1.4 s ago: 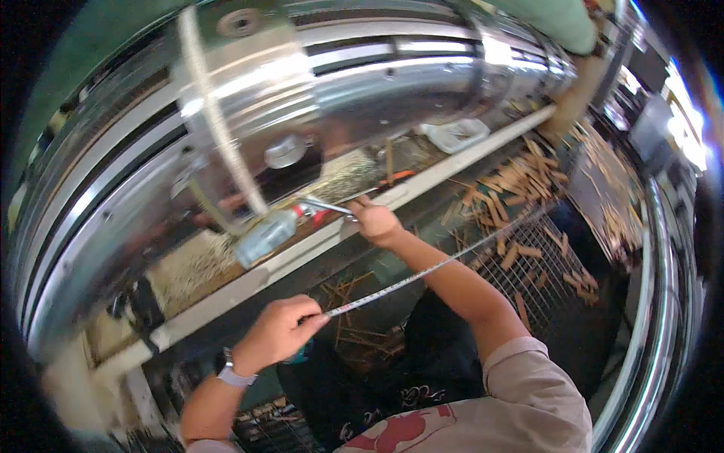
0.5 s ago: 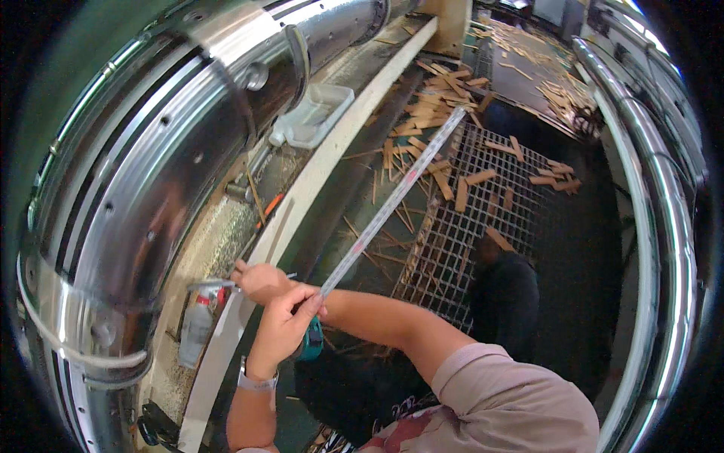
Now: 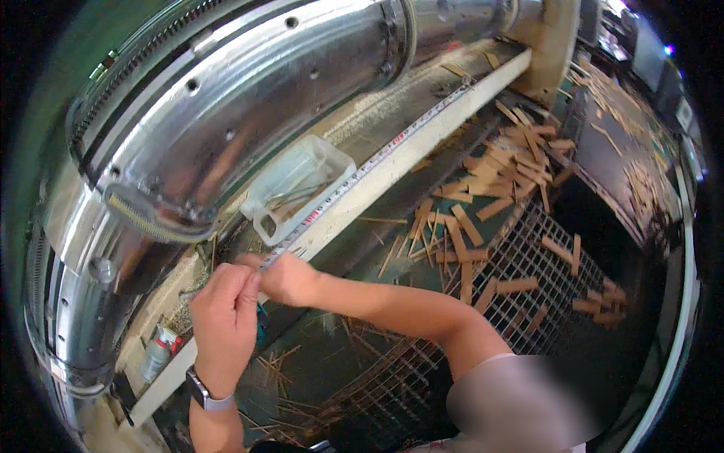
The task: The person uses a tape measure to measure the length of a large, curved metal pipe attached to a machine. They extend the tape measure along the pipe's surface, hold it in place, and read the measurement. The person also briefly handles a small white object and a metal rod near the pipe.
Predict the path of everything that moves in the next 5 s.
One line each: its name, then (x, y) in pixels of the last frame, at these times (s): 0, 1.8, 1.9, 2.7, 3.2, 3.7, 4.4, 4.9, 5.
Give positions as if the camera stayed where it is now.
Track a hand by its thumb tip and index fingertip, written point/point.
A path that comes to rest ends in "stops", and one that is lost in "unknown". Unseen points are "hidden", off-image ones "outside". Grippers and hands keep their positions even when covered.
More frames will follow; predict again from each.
teal tape measure with extended white blade: (345, 186) (230, 144) (229, 144) (250, 130) (253, 126) (249, 131) (223, 143) (214, 152) (208, 155)
L-shaped metal hex wrench: hidden (340, 175) (340, 174) outside outside outside outside outside outside
left hand: (252, 281)/(248, 286) (154, 234)/(156, 245) (153, 234)/(156, 244) (150, 240)/(150, 251) (149, 240)/(146, 251) (150, 241)/(151, 249) (144, 235)/(142, 247) (140, 247)/(140, 257) (138, 246)/(136, 254)
right hand: (260, 289)/(250, 275) (366, 183)/(367, 176) (370, 184)/(370, 176) outside outside outside outside outside outside

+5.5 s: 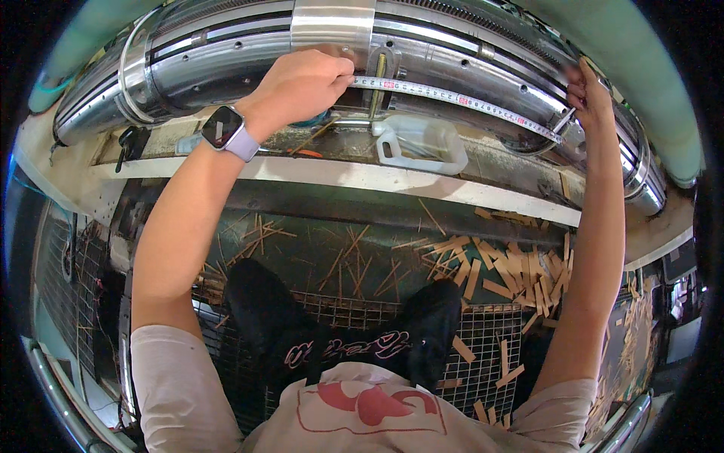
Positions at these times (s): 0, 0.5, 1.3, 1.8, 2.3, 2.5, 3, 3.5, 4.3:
L-shaped metal hex wrench: (583, 67) (575, 83) (607, 145) (602, 142) (596, 138) (594, 138) (595, 140) (601, 135) (677, 337)
right hand: (579, 58)/(570, 67) (585, 74)/(588, 87) (607, 115)/(606, 128) (605, 118)/(602, 131) (601, 110)/(595, 121) (600, 108)/(595, 120) (602, 109)/(596, 121) (610, 106)/(603, 119) (663, 359)/(671, 353)

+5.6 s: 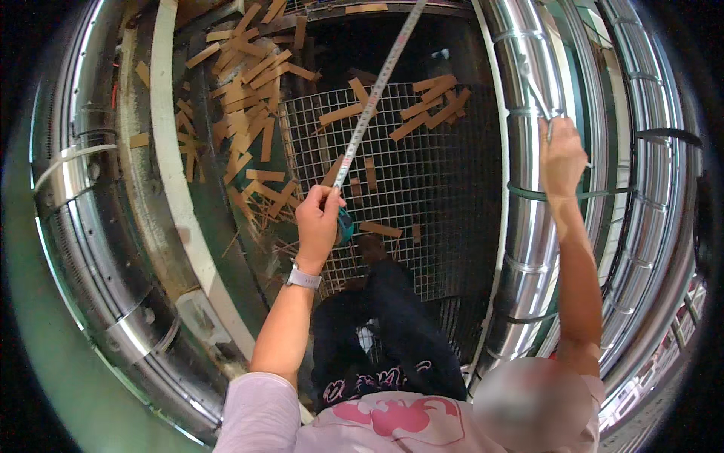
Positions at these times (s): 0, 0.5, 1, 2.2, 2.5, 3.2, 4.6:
teal tape measure with extended white blade: (362, 125) (319, 29) outside (282, 180) (305, 193) (351, 191) (190, 168)
L-shaped metal hex wrench: (539, 100) (528, 112) (524, 140) (397, 84) (411, 115) (410, 160) (170, 153)
left hand: (334, 190)/(336, 199) (299, 108)/(308, 112) (273, 8)/(277, 16) (278, 256)/(289, 267) (312, 273)/(326, 277) (357, 264)/(363, 264) (208, 257)/(212, 256)
right hand: (544, 121)/(554, 126) (537, 130)/(549, 136) (540, 156)/(541, 152) (413, 94)/(429, 104) (424, 123)/(438, 134) (429, 166)/(438, 167) (179, 152)/(176, 145)

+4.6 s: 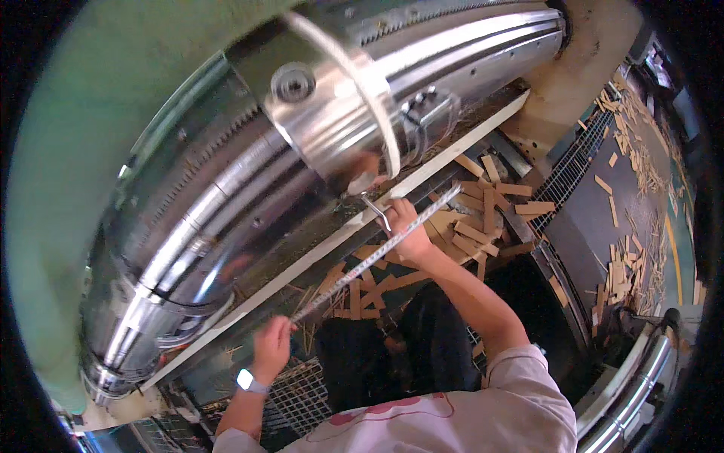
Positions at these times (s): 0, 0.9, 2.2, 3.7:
teal tape measure with extended white blade: (373, 258) (281, 256) (302, 248) (217, 292)
L-shaped metal hex wrench: (377, 212) (355, 191) (353, 188) (367, 176)
left hand: (288, 326)/(290, 327) (221, 332)/(217, 330) (237, 312)/(232, 316) (177, 341)/(176, 340)
right hand: (382, 225)/(388, 217) (363, 204)/(372, 199) (360, 200)/(369, 192) (369, 190)/(379, 181)

